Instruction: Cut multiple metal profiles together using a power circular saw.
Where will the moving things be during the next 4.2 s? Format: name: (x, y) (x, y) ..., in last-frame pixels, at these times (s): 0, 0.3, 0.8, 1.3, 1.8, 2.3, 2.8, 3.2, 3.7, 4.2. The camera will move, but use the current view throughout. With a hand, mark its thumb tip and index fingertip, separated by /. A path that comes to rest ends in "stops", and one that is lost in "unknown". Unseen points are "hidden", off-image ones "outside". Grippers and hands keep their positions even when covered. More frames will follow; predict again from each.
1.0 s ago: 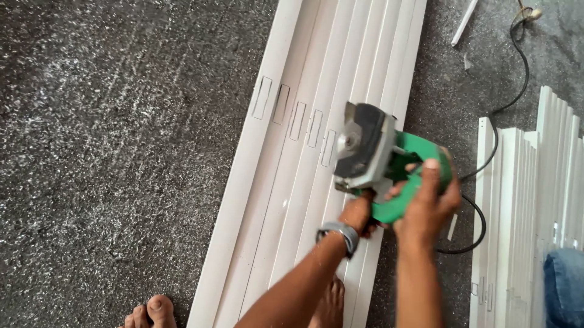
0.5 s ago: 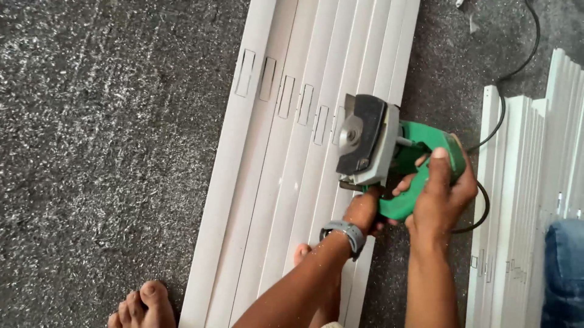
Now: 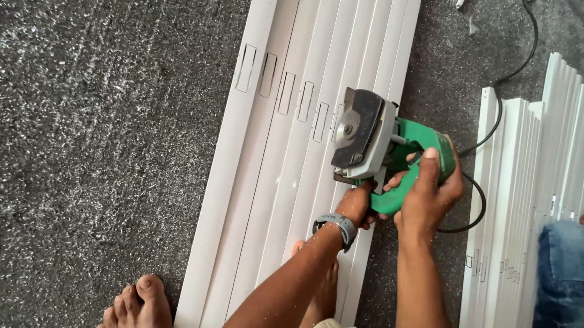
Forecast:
green circular saw: (389, 148) (389, 147) (386, 146) (383, 141) (381, 135) (402, 164) (397, 156) (390, 150) (390, 149) (393, 143)
left hand: (371, 180)/(380, 199) (370, 181)/(378, 191) (369, 178)/(377, 197) (368, 172)/(377, 191) (366, 166)/(374, 180) (383, 199)/(397, 211) (376, 187)/(386, 197) (371, 184)/(382, 189) (372, 181)/(381, 195) (376, 174)/(383, 189)
right hand: (430, 152)/(434, 135) (429, 152)/(433, 137) (425, 152)/(427, 136) (420, 145)/(427, 128) (418, 137)/(418, 126) (448, 162)/(446, 148) (438, 158)/(434, 147) (430, 156)/(433, 141) (426, 159)/(439, 138) (432, 148)/(439, 132)

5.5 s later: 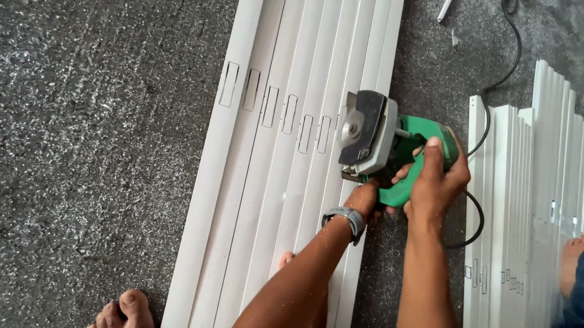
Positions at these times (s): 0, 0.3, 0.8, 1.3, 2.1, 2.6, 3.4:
green circular saw: (393, 145) (389, 142) (390, 142) (393, 134) (407, 151) (396, 145) (401, 140)
left hand: (374, 176)/(387, 192) (370, 174)/(382, 189) (369, 174)/(381, 188) (374, 165)/(385, 173) (387, 185)/(398, 201) (375, 177)/(384, 195) (379, 170)/(388, 188)
right hand: (430, 140)/(430, 129) (427, 139)/(437, 124) (426, 143)/(436, 127) (432, 132)/(438, 118) (448, 147)/(449, 134) (432, 145)/(437, 131) (442, 142)/(446, 129)

